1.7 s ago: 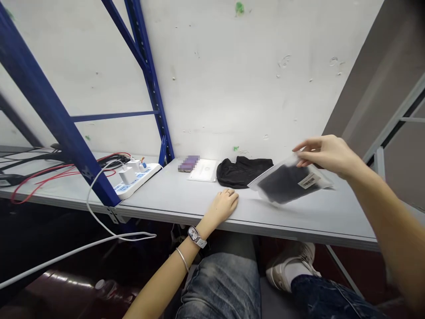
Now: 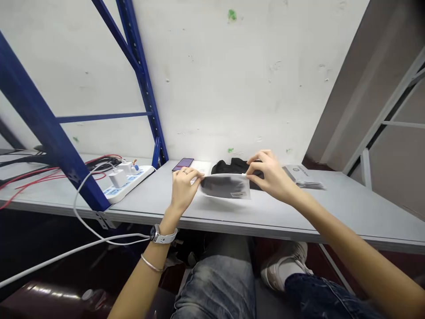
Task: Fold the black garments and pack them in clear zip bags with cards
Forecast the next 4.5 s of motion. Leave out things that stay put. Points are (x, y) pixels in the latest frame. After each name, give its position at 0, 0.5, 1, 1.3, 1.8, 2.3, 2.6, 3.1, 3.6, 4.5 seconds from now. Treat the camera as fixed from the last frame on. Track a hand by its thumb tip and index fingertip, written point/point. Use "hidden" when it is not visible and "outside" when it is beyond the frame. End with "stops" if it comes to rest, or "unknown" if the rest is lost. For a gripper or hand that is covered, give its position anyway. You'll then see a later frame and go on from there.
frosted zip bag with logo: (225, 186) (229, 191) (207, 195) (216, 203) (237, 205) (243, 205) (244, 205) (243, 206) (243, 206) (251, 209)
left hand: (202, 176)/(204, 179) (227, 189)/(227, 185) (236, 200)/(236, 205) (237, 211)/(242, 216) (219, 215)/(217, 221) (217, 215)/(214, 218) (219, 217)/(215, 218) (219, 218)/(217, 219) (218, 219)/(215, 219) (241, 237)/(239, 236)
right hand: (248, 175)/(249, 180) (239, 189)/(240, 193) (239, 204)/(239, 209) (251, 218)/(251, 222) (266, 225)/(267, 231) (278, 222)/(275, 228) (278, 223)/(276, 229) (278, 224)/(276, 230) (278, 224)/(276, 231) (245, 242)/(240, 233)

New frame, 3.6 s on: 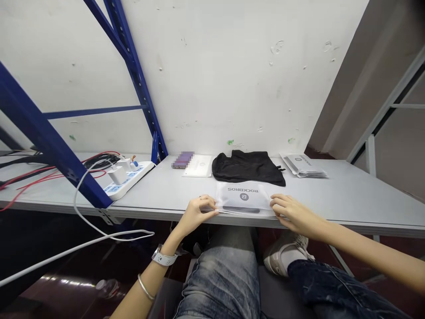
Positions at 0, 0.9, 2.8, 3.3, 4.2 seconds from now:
frosted zip bag with logo: (244, 198) (252, 200) (242, 290) (234, 286) (244, 177)
left hand: (219, 212)/(217, 212) (243, 229)/(241, 228) (250, 306)/(240, 299) (241, 281)/(231, 281) (220, 164)/(217, 166)
right hand: (280, 215)/(279, 221) (248, 234)/(243, 225) (242, 311)/(257, 318) (239, 276)/(244, 297) (279, 184)/(271, 187)

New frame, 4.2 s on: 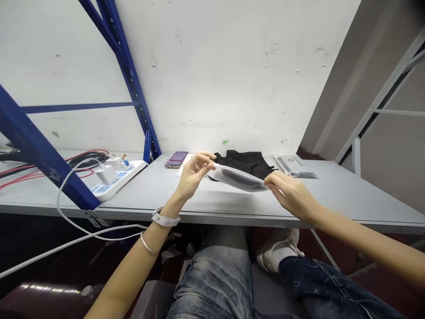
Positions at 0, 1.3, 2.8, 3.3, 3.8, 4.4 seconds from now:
frosted zip bag with logo: (238, 178) (241, 199) (191, 163) (186, 161) stops
black fabric garment: (239, 179) hidden (259, 200) (259, 200) (264, 200) (259, 194)
left hand: (214, 164)/(211, 166) (242, 222)/(242, 226) (180, 159)/(180, 155) (201, 170)/(202, 169) (252, 197)/(255, 190) (259, 210)/(267, 203)
right hand: (272, 184)/(265, 187) (258, 202)/(255, 201) (278, 195)/(270, 191) (265, 198)/(276, 202) (266, 194)/(278, 199) (265, 190)/(267, 192)

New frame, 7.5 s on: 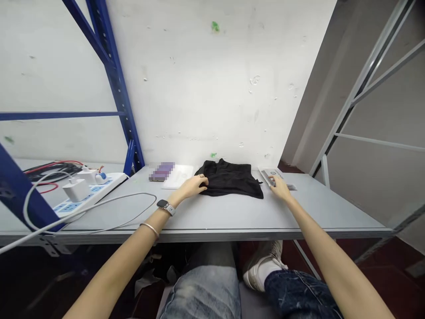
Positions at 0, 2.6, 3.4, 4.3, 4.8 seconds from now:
frosted zip bag with logo: (274, 177) (275, 178) hidden (206, 199) (225, 209)
left hand: (206, 188)/(209, 187) (211, 177)/(214, 174) (215, 181)/(219, 178) (232, 211)/(232, 210) (228, 217)/(227, 220)
right hand: (271, 187)/(266, 180) (276, 192)/(274, 191) unknown

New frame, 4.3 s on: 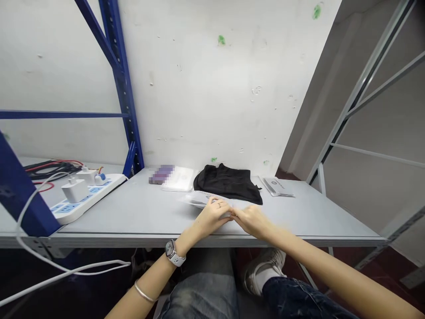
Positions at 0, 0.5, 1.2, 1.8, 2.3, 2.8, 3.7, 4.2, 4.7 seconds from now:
frosted zip bag with logo: (207, 203) (227, 214) (233, 213) (234, 213) (235, 214) (237, 211) (227, 210) (183, 168) (180, 179)
black fabric garment: hidden hidden hidden hidden hidden (234, 222) (242, 215) (251, 216) (246, 221)
left hand: (234, 216)/(233, 215) (229, 222)/(228, 225) (203, 216)/(202, 220) (209, 225)/(203, 225) (212, 223)/(207, 226) (217, 218)/(217, 223) (207, 214)/(230, 202) (171, 182)/(179, 169) (182, 192)/(189, 190)
right hand: (233, 215)/(233, 214) (252, 228)/(254, 233) (263, 227)/(264, 231) (261, 232)/(263, 232) (252, 234)/(246, 237) (253, 227)/(240, 219) (252, 212)/(248, 210) (263, 209)/(261, 209) (258, 216)/(250, 214)

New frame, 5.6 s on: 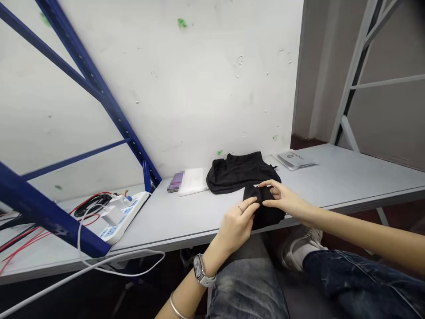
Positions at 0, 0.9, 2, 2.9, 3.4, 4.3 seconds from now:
black fabric garment: (264, 206) (255, 208) (254, 214) (252, 177) (242, 160) (245, 170)
left hand: (250, 216)/(262, 202) (228, 199)/(232, 190) (217, 205)/(215, 200) (206, 167)/(202, 171) (212, 168)/(212, 167) (236, 197)/(240, 197)

